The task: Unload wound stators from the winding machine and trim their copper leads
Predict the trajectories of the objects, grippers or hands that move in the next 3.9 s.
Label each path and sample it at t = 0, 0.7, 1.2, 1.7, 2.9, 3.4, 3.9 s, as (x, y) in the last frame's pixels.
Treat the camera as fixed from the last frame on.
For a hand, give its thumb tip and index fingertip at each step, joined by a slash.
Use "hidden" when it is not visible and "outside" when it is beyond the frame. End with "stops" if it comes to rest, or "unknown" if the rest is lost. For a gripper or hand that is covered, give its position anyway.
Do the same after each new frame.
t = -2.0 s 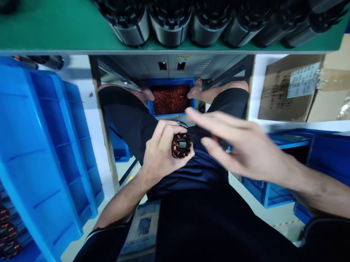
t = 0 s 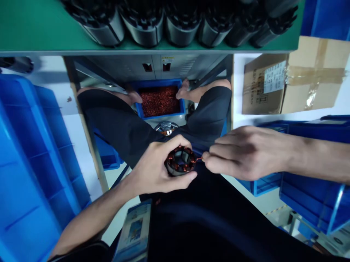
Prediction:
copper-wound stator: (180, 162) (110, 154) (21, 115) (32, 11) stops
copper-wound stator: hidden outside (109, 176) (182, 145) (127, 156) (153, 140) (170, 138)
left hand: (193, 173)/(191, 159) (78, 169)/(99, 148) (3, 128)/outside (60, 39)/outside (177, 162)/(127, 127) (145, 133)/(172, 123) (191, 153)/(168, 116)
right hand: (210, 156)/(219, 168) outside (106, 194)/(126, 179) (178, 152)/(191, 153) (203, 165)/(186, 171) (196, 194)/(184, 204) (187, 141)/(195, 138)

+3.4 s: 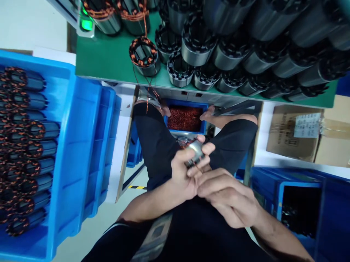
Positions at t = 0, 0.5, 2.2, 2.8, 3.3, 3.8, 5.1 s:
copper-wound stator: (194, 154) (205, 155) (197, 181) (195, 172) (199, 174) (200, 165) (217, 173)
left hand: (195, 148)/(207, 144) (219, 173)/(205, 137) unknown
right hand: (220, 210)/(211, 213) (218, 162)/(223, 162) (235, 160)/(238, 154) (225, 170)/(216, 172) (219, 188)/(219, 179) (221, 158)/(211, 142) (244, 179)/(258, 179)

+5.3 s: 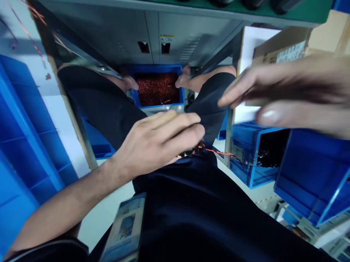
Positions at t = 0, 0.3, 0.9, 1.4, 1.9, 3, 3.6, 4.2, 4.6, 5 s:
copper-wound stator: (189, 150) (195, 166) (98, 131) outside outside outside stops
copper-wound stator: hidden hidden hidden hidden hidden hidden hidden hidden (117, 123) (136, 124)
left hand: (196, 150)/(201, 138) (201, 160)/(205, 167) (73, 123)/(102, 122) outside unknown
right hand: (237, 131)/(213, 122) (203, 171)/(215, 172) (110, 88)/(145, 101) unknown

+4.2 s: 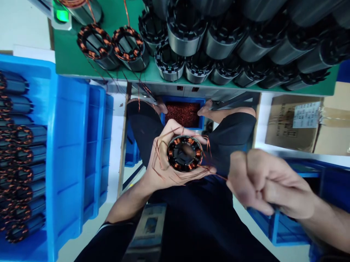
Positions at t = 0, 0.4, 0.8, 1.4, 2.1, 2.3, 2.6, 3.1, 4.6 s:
copper-wound stator: (185, 154) (192, 155) (198, 156) (190, 142) (204, 171) (203, 175) (187, 155) (186, 156) (219, 160)
right hand: (259, 196)/(256, 201) (227, 183)/(221, 178) (212, 159)/(213, 148) (209, 172)/(209, 166) (220, 175)/(220, 167) (218, 171)/(222, 165) (249, 152)/(246, 146) (214, 161)/(218, 156) (224, 175)/(235, 182)

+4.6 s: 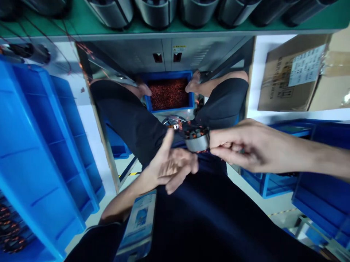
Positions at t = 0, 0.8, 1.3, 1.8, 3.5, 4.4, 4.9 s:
copper-wound stator: (197, 139) (200, 161) (186, 161) (17, 133) outside stops
copper-wound stator: hidden hidden hidden hidden hidden (107, 112) (156, 126)
left hand: (163, 141)/(191, 172) (211, 161)/(219, 156) (203, 187)/(203, 164) outside/(19, 113) unknown
right hand: (210, 154)/(223, 159) (237, 160)/(229, 161) (256, 173)/(250, 169) (46, 122)/(67, 117) (178, 160)/(159, 117) (195, 179)/(185, 183) (185, 141)/(187, 139)

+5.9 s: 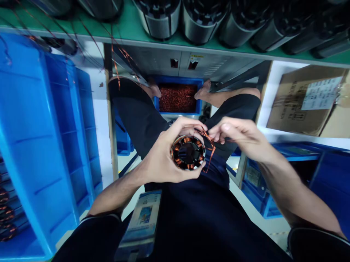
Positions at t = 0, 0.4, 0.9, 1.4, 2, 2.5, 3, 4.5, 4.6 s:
copper-wound stator: (188, 152) (193, 170) (188, 158) (184, 161) (194, 157) (192, 171) (206, 152) (163, 140) (168, 141)
left hand: (206, 169)/(209, 133) (206, 184)/(211, 149) (216, 176)/(208, 141) (211, 176)/(199, 145) (200, 153)/(203, 145) (218, 188)/(213, 155) (206, 187)/(197, 154) (160, 130)/(174, 131) (168, 129)/(176, 129)
right hand: (214, 130)/(207, 137) (214, 157)/(219, 148) (215, 172)/(217, 163) (233, 172)/(229, 159) (214, 150)/(193, 125) (222, 172)/(224, 179) (223, 157)/(227, 162) unknown

